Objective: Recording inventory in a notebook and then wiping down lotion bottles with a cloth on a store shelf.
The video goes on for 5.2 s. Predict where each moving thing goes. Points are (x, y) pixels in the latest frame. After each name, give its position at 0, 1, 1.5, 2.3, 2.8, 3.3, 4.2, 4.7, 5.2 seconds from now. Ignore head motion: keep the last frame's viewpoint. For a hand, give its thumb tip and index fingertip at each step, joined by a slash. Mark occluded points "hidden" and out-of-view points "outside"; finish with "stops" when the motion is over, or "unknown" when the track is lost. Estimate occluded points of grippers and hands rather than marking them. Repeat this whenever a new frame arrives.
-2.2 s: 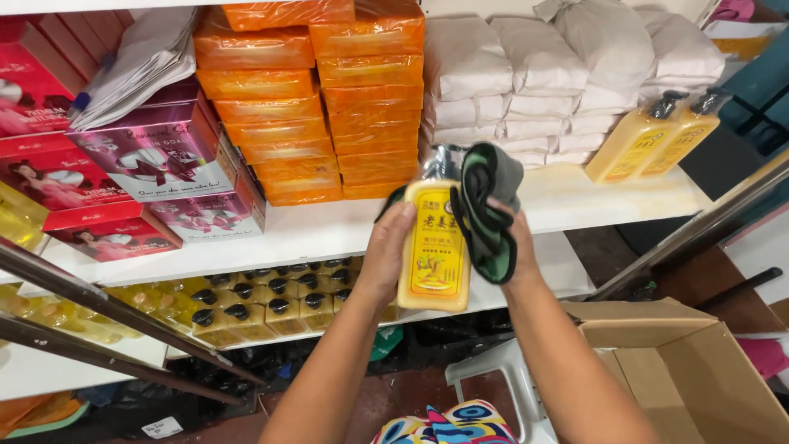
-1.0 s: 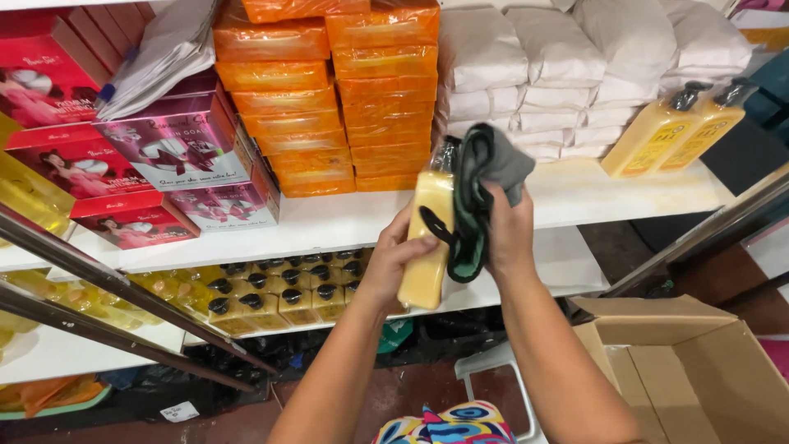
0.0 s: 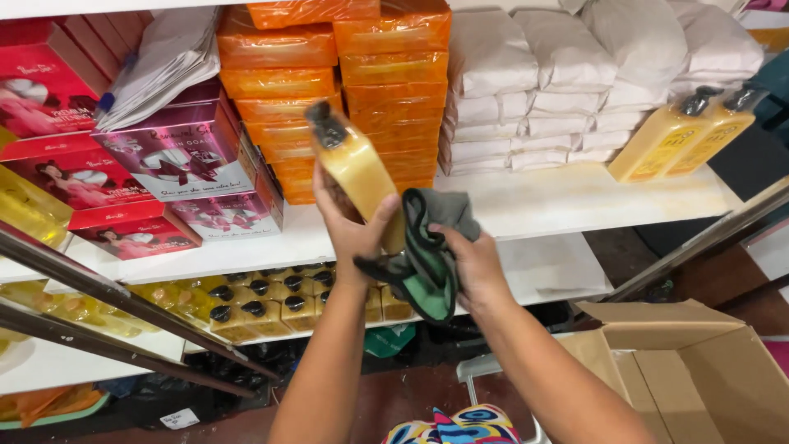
yellow lotion pump bottle: (360, 179) (457, 182) (592, 196) (616, 167) (618, 166) (618, 164) (617, 155) stops
grey and green cloth: (428, 250) (398, 201) stops
left hand: (393, 198)/(324, 158) (490, 183)/(430, 164) (601, 231)/(580, 168) (609, 193)/(616, 148) (614, 192)/(615, 157) (601, 197)/(614, 161) (538, 196)/(543, 149) (341, 245)/(331, 200) (261, 305)/(239, 270)
right hand: (436, 227)/(431, 219) (475, 230)/(494, 187) (608, 217)/(610, 199) (629, 181)/(640, 170) (627, 184)/(655, 170) (621, 194)/(654, 166) (547, 201)/(579, 167) (378, 251)/(390, 209) (308, 300)/(311, 258)

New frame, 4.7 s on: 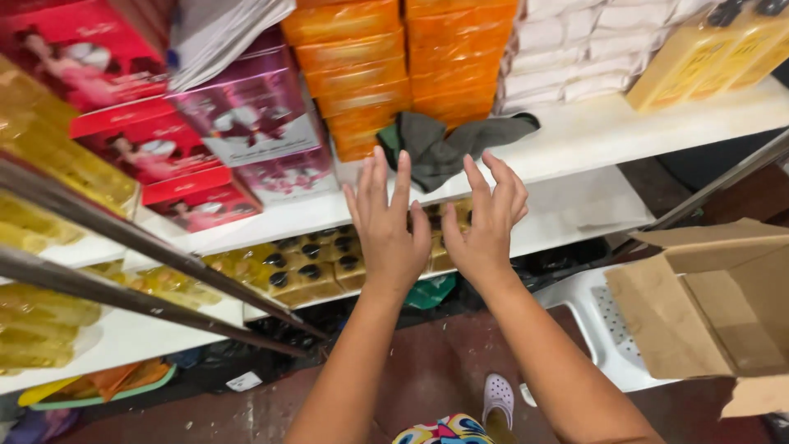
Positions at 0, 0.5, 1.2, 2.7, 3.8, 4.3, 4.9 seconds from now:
grey and green cloth: (444, 144) (444, 144) (444, 144) (444, 144) (444, 144) (444, 144) (497, 152)
yellow lotion pump bottle: hidden hidden hidden hidden (399, 294) (442, 252) (416, 212)
left hand: (414, 206)/(405, 156) (334, 279)/(308, 244) (317, 301)/(281, 268) (296, 304)/(279, 272) (383, 286)/(392, 273) (415, 245)/(430, 230) (389, 203)/(408, 202)
right hand: (451, 210)/(467, 160) (382, 269)/(385, 224) (335, 303)/(326, 264) (313, 230)/(312, 227) (416, 252)/(418, 235) (485, 241)/(488, 208) (431, 194)/(448, 158)

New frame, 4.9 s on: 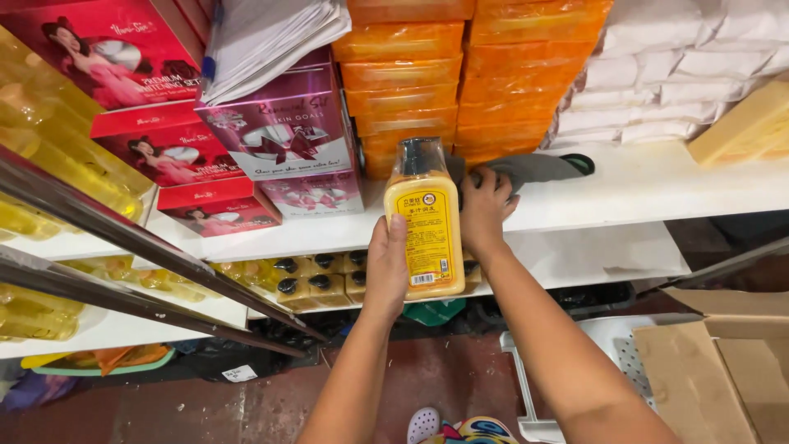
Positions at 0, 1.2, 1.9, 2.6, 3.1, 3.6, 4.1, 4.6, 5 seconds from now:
grey and green cloth: (518, 170) (518, 230) (609, 125) (666, 143) (573, 226) (528, 287) (613, 132) (570, 158) (562, 218)
yellow lotion pump bottle: (423, 229) (539, 185) (565, 224) (600, 214) (552, 161) (575, 179) (555, 209) (521, 201) (469, 182)
left hand: (394, 218)/(415, 216) (527, 206)/(517, 200) (569, 213)/(541, 209) (570, 192)/(579, 197) (542, 166)/(524, 161) (595, 217)/(538, 141) (551, 196)/(519, 149) (512, 188)/(493, 151) (457, 176)/(433, 137)
right hand: (441, 208)/(463, 171) (561, 257)/(565, 200) (634, 161)/(664, 119) (704, 163)/(661, 128) (629, 207)/(571, 184) (595, 200)/(553, 198) (585, 163)/(582, 148) (538, 181)/(536, 168) (574, 239)/(584, 210)

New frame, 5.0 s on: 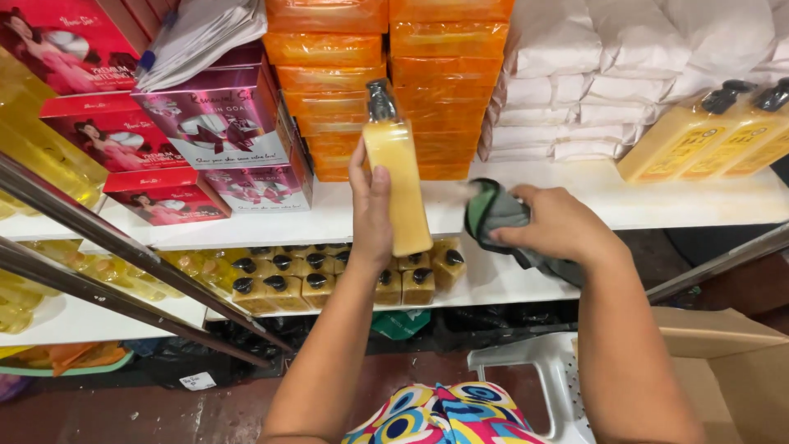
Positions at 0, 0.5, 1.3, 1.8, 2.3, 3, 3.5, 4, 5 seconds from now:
grey and green cloth: (508, 228) (450, 197) (450, 236) (454, 141) (441, 207) (413, 197) stops
yellow lotion pump bottle: (396, 179) (420, 204) (398, 201) (336, 198) (378, 201) (580, 192) (657, 152) (659, 136) (654, 138)
left hand: (378, 170)/(368, 136) (397, 186)/(443, 173) (373, 183)/(408, 173) (298, 184)/(343, 171) (350, 189)/(376, 168) (556, 183)/(574, 167) (603, 205)/(591, 164) (600, 202)/(599, 163) (596, 203)/(584, 156)
right hand: (501, 243)/(516, 217) (428, 219)/(463, 160) (424, 248)/(459, 205) (416, 160)/(477, 120) (427, 196)/(429, 176) (558, 216)/(597, 191) (618, 171)/(676, 159) (608, 174)/(668, 158) (616, 178)/(671, 160)

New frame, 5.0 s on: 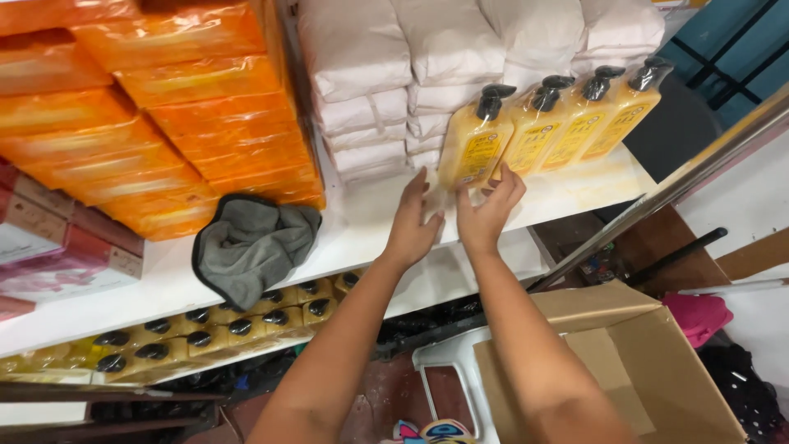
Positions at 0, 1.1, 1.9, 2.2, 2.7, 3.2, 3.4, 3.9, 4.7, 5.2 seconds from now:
yellow lotion pump bottle: hidden hidden hidden hidden hidden hidden hidden hidden (88, 393) outside
left hand: (441, 215)/(422, 167) (77, 363)/(43, 326) outside outside (65, 405)/(36, 375) (85, 381)/(74, 354) (80, 381)/(73, 353) (81, 379)/(64, 355) (80, 423)/(31, 369) outside/(137, 427)
right hand: (460, 184)/(504, 160) (137, 365)/(122, 323) outside/(89, 434) outside/(75, 424) (80, 411)/(78, 369) (135, 351)/(145, 329) (149, 313)/(152, 311) (156, 300)/(168, 298) (145, 376)/(150, 369) (81, 403)/(88, 379)

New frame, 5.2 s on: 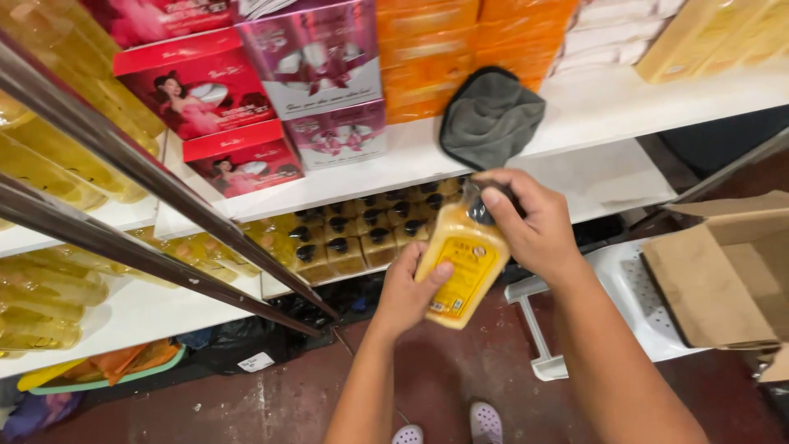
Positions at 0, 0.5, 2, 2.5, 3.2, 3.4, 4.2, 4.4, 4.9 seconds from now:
grey and green cloth: (492, 117) (492, 117) (619, 120) (678, 115) (691, 64) (646, 145) (643, 142) (716, 58) (711, 27)
yellow lotion pump bottle: (462, 263) (472, 197) (604, 56) (642, 95) (644, 115) (643, 75) (652, 93) (668, 142) (640, 140)
left hand: (449, 265)/(441, 259) (437, 198)/(455, 187) (594, 75)/(572, 92) (607, 83)/(616, 98) (657, 92)/(640, 76) (644, 56)/(629, 37) (674, 90)/(616, 29) (683, 137)/(653, 74) (668, 137)/(641, 66)
right hand: (486, 195)/(482, 180) (550, 199)/(570, 141) (616, 127)/(645, 93) (697, 119)/(668, 93) (721, 57)/(684, 50) (681, 127)/(656, 107) (666, 121)/(633, 115) (741, 67)/(693, 67) (721, 21)/(710, 12)

